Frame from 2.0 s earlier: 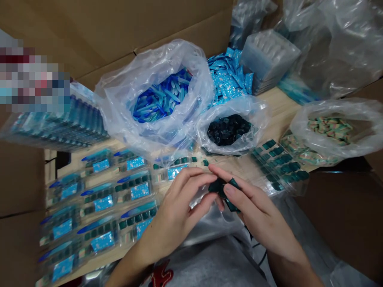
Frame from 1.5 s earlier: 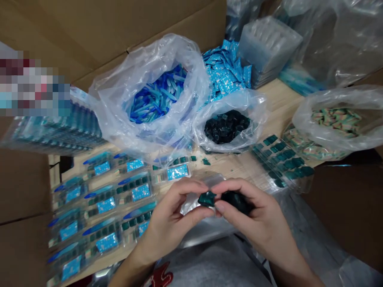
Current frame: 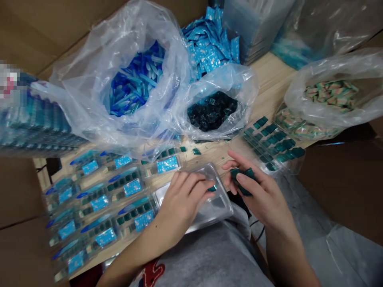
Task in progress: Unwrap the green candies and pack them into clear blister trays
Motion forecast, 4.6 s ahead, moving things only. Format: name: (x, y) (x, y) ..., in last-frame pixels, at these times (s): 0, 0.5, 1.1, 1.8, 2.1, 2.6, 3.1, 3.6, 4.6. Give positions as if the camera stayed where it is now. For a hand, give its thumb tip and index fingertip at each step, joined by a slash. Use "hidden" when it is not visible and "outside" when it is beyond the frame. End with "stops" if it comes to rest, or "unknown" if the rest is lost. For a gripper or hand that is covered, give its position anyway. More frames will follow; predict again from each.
handful of green candies: (242, 180) (222, 197) (214, 202) (197, 199) (197, 198) (201, 199) (209, 194) (202, 195) (188, 198)
green square candy: hidden hidden hidden (188, 197) (179, 198) (184, 187) (191, 180) (193, 192) hidden
left hand: (215, 192)/(215, 185) (205, 189)/(216, 180) (198, 199)/(200, 199) (183, 199)/(187, 195) (174, 190)/(171, 193) (181, 191)/(180, 187) (175, 182)/(182, 186) (164, 193)/(169, 192) (174, 204)/(180, 204)
right hand: (235, 172)/(230, 153) (223, 190)/(204, 158) (191, 217)/(192, 164) (195, 203)/(173, 181) (191, 201)/(167, 182) (191, 195)/(179, 175) (200, 185)/(187, 178) (201, 197)/(191, 186) (182, 212)/(171, 164)

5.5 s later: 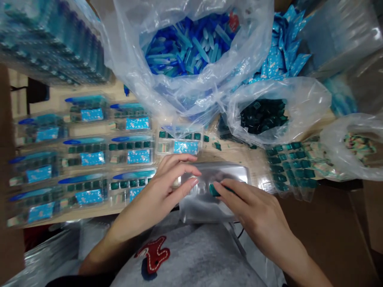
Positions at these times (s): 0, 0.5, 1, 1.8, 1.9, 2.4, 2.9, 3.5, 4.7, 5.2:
handful of green candies: (239, 200) (234, 200) (248, 207) (242, 205) (245, 204) (234, 201) (222, 197) hidden hidden hidden
green square candy: hidden hidden (225, 198) (216, 196) (217, 192) (202, 189) stops
green square candy: hidden hidden hidden hidden hidden hidden hidden (208, 186) (187, 183) (196, 192)
left hand: (192, 177)/(200, 178) (216, 199)/(228, 193) (208, 188)/(221, 193) (204, 206)/(208, 205) (196, 217)/(197, 199) (168, 169)/(176, 167) (210, 194)/(214, 183) (208, 190)/(205, 186) (194, 192)/(189, 184) (193, 201)/(192, 201)
right hand: (231, 192)/(212, 187) (225, 209)/(230, 161) (233, 203)/(234, 183) (216, 201)/(213, 188) (219, 200)/(211, 189) (205, 193)/(191, 190) (247, 174)/(206, 165) (210, 201)/(216, 176) (213, 190)/(203, 173) (196, 200)/(186, 190)

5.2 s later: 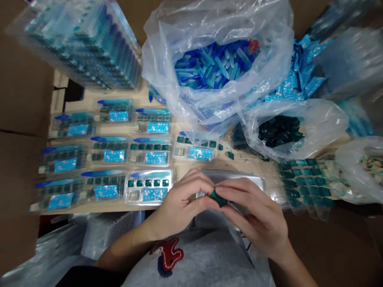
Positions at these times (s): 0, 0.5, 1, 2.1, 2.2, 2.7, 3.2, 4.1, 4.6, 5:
clear blister tray: (230, 197) (230, 197) (230, 197) (230, 197) (229, 201) (284, 237) (307, 195) (317, 197) stops
green square candy: (258, 198) (258, 198) (258, 198) (258, 198) (258, 198) (319, 246) hidden hidden hidden hidden
green square candy: hidden hidden hidden (242, 198) (242, 198) (302, 235) hidden hidden hidden hidden
green square candy: (228, 194) (228, 194) (228, 194) (228, 194) (228, 194) (280, 221) hidden hidden hidden hidden
green square candy: (216, 195) (216, 195) (216, 195) (216, 195) (216, 195) (250, 201) hidden hidden hidden hidden
green square candy: (218, 198) (205, 194) (205, 191) (203, 194) (203, 194) (235, 191) hidden hidden hidden hidden
left hand: (222, 204)/(216, 205) (178, 172)/(179, 178) (223, 160)/(233, 160) (219, 223)/(216, 228) (213, 220)/(216, 224) (269, 265)/(285, 278) (281, 146)/(285, 137) (269, 140)/(271, 132) (270, 143)/(270, 135) (283, 146)/(281, 137)
right hand: (221, 205)/(213, 194) (203, 201)/(203, 191) (203, 196)/(196, 189) (277, 234)/(271, 224) (277, 234)/(272, 224) (334, 256)/(317, 230) (347, 204)/(339, 194) outside (352, 207)/(338, 194) (335, 192)/(318, 179)

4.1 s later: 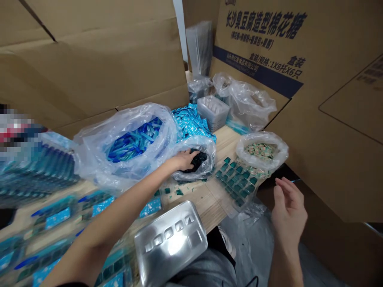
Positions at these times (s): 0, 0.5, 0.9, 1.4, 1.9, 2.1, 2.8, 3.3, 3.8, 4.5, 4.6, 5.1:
handful of green candies: hidden (196, 159) (196, 159) (192, 166) (170, 203) (162, 221) (150, 257) (151, 265) (179, 243) (169, 262) (169, 259) (176, 284)
green square candy: hidden hidden hidden hidden hidden hidden (132, 266) (132, 285) outside (144, 275) (150, 266) outside
left hand: (195, 164)/(195, 157) (196, 166)/(195, 160) (200, 164)/(199, 158) (188, 167)/(198, 164) (167, 200)/(170, 189) (154, 221)/(157, 210) (127, 266)/(139, 258) (129, 286)/(135, 284) (73, 285)/(86, 277) (141, 270)/(133, 279) (142, 270)/(146, 271) outside
right hand: (277, 186)/(273, 180) (228, 185)/(224, 180) (213, 181)/(211, 177) (195, 154)/(189, 158) (172, 200)/(167, 188) (155, 226)/(153, 207) (141, 263)/(139, 253) (147, 263)/(145, 261) (179, 224)/(180, 230) (158, 266)/(149, 265) (159, 260)/(155, 259) outside/(160, 281)

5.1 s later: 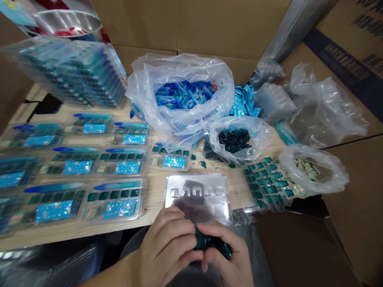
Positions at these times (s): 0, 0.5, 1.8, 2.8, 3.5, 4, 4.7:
handful of green candies: (215, 244) (224, 233) (230, 213) (225, 238) (240, 210) (228, 219) (210, 232)
green square candy: (199, 239) (212, 232) hidden (220, 191) stops
green square candy: hidden hidden (214, 204) (199, 229) (218, 196) (207, 190) (210, 192)
left hand: (193, 253)/(196, 246) (199, 233)/(215, 234) (203, 205)/(215, 198) (193, 223)/(205, 221) (177, 211)/(186, 208) (180, 211)/(189, 211) (180, 220)/(187, 221)
right hand: (200, 257)/(196, 231) (211, 234)/(205, 223) (222, 209)/(206, 180) (203, 234)/(201, 221) (221, 202)/(215, 196) (213, 194)/(203, 192) (196, 226)/(187, 210)

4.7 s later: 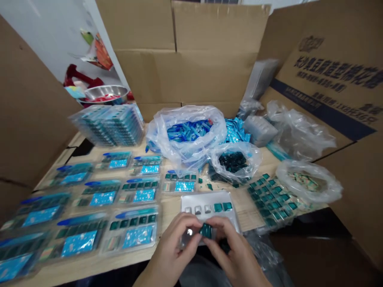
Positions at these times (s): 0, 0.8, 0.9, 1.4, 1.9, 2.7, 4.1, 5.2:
handful of green candies: (223, 242) outside hidden hidden hidden hidden hidden hidden
green square candy: (206, 231) (191, 273) (190, 281) (208, 214) (206, 208) stops
green square candy: hidden hidden hidden hidden hidden (228, 266) (216, 253) (198, 212)
left hand: (196, 230)/(202, 228) (181, 271)/(193, 263) (180, 280)/(194, 274) (175, 259)/(187, 249) (185, 255)/(195, 252) (197, 250)/(207, 251) (202, 249)/(210, 251) (186, 183)/(191, 182)
right hand: (210, 239)/(200, 222) (194, 276)/(182, 256) (189, 282)/(182, 264) (211, 218)/(204, 210) (205, 211)/(206, 204) (225, 267)/(232, 232) (212, 263)/(216, 239) (204, 217)/(194, 210)

